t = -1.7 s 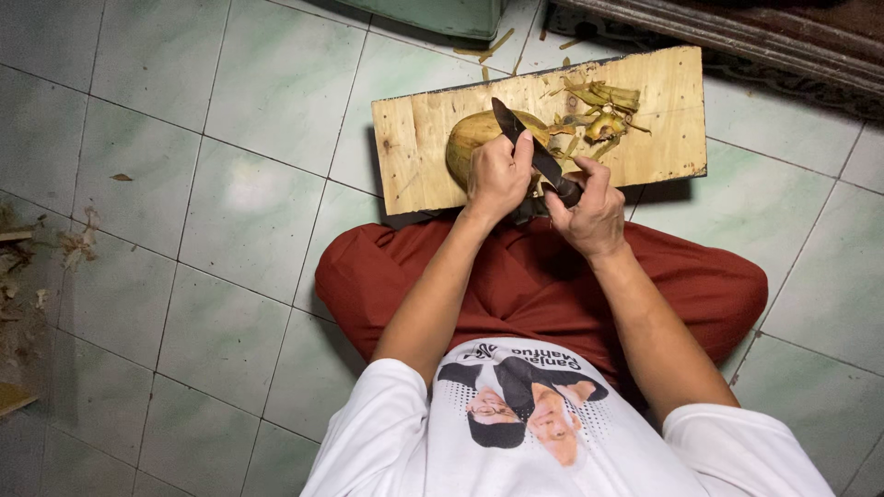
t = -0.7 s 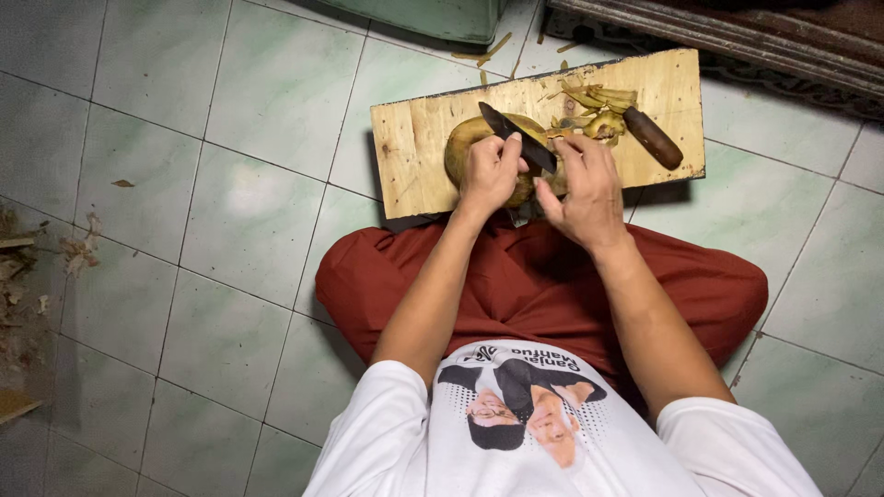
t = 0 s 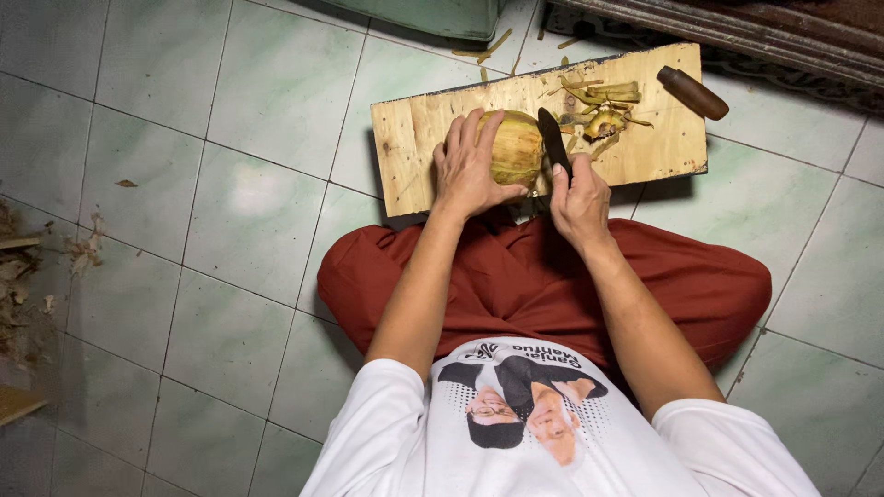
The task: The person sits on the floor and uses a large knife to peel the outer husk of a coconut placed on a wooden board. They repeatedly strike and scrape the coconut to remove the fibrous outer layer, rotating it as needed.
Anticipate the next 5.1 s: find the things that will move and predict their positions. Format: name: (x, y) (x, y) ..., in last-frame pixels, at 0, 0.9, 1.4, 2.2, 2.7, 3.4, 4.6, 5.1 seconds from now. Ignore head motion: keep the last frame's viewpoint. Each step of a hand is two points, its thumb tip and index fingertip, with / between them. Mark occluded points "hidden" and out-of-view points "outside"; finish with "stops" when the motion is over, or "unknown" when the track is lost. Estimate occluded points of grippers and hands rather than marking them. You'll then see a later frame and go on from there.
yellow-green coconut: (500, 150) (508, 146) (508, 143) (510, 143) (509, 138) (509, 136) (510, 142) (518, 147)
large dark-bladed knife: (557, 149) (541, 147) (532, 140) (540, 137) (544, 134) (540, 135) (547, 123) (556, 125)
left hand: (521, 195)/(498, 113) (534, 189)/(489, 112) (529, 189)/(495, 108) (529, 189)/(493, 108) (535, 184)/(492, 103) (532, 181)/(490, 100) (534, 185)/(493, 104) (528, 194)/(502, 105)
right hand: (559, 166)/(566, 163) (557, 166)/(558, 159) (550, 163)/(559, 154) (555, 163)/(567, 150) (558, 156)/(567, 153) (560, 158)/(568, 148) (564, 136)/(567, 132) (570, 135)/(575, 137)

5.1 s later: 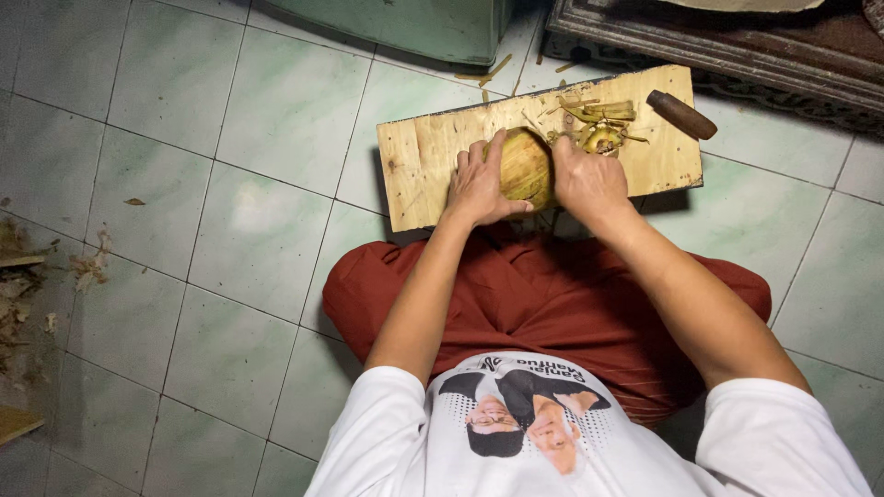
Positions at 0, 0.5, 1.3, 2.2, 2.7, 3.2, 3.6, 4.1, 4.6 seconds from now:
large dark-bladed knife: (551, 146) (530, 155) (530, 144) (569, 143) (545, 161) (539, 151) (561, 148) (564, 165) (565, 160)
left hand: (526, 211)/(500, 128) (525, 211)/(494, 128) (527, 212)/(498, 131) (524, 213)/(491, 131) (526, 212)/(493, 129) (526, 209)/(494, 129) (527, 213)/(494, 132) (517, 192)/(486, 123) (537, 202)/(505, 128)
right hand: (565, 155)/(569, 157) (551, 172)/(559, 161) (549, 171)/(563, 156) (569, 158)/(581, 157) (563, 182)/(566, 173) (555, 173)/(563, 166) (572, 159)/(577, 164) (564, 169)/(559, 180) (564, 166)/(559, 179)

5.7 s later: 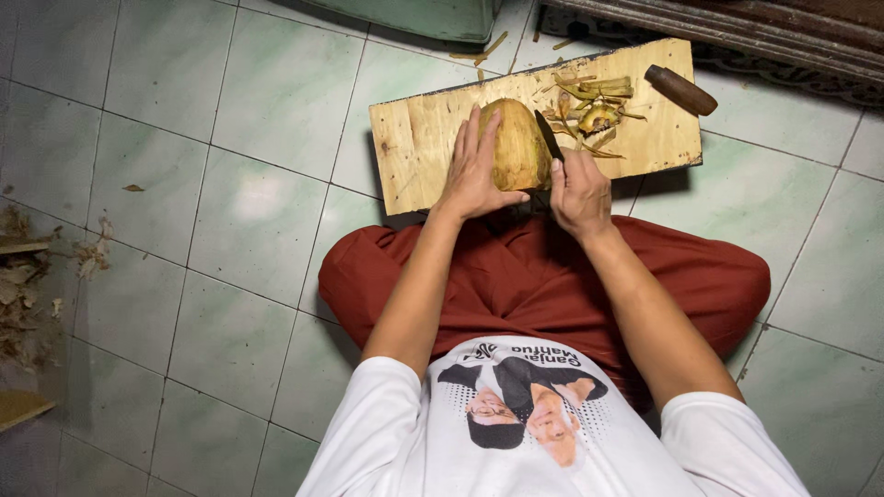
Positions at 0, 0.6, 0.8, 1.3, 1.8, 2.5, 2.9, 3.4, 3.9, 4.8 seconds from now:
large dark-bladed knife: (552, 145) (536, 176) (532, 184) (530, 185) (531, 182) (532, 183) (537, 180) (539, 161) (538, 174) (549, 139)
right hand: (557, 161)/(557, 151) (533, 188)/(555, 177) (531, 192)/(548, 184) (525, 193)/(540, 191) (526, 193)/(542, 191) (527, 193)/(542, 192) (536, 192)/(550, 191) (539, 175)/(550, 183) (541, 186)/(552, 191) (554, 147)/(562, 157)

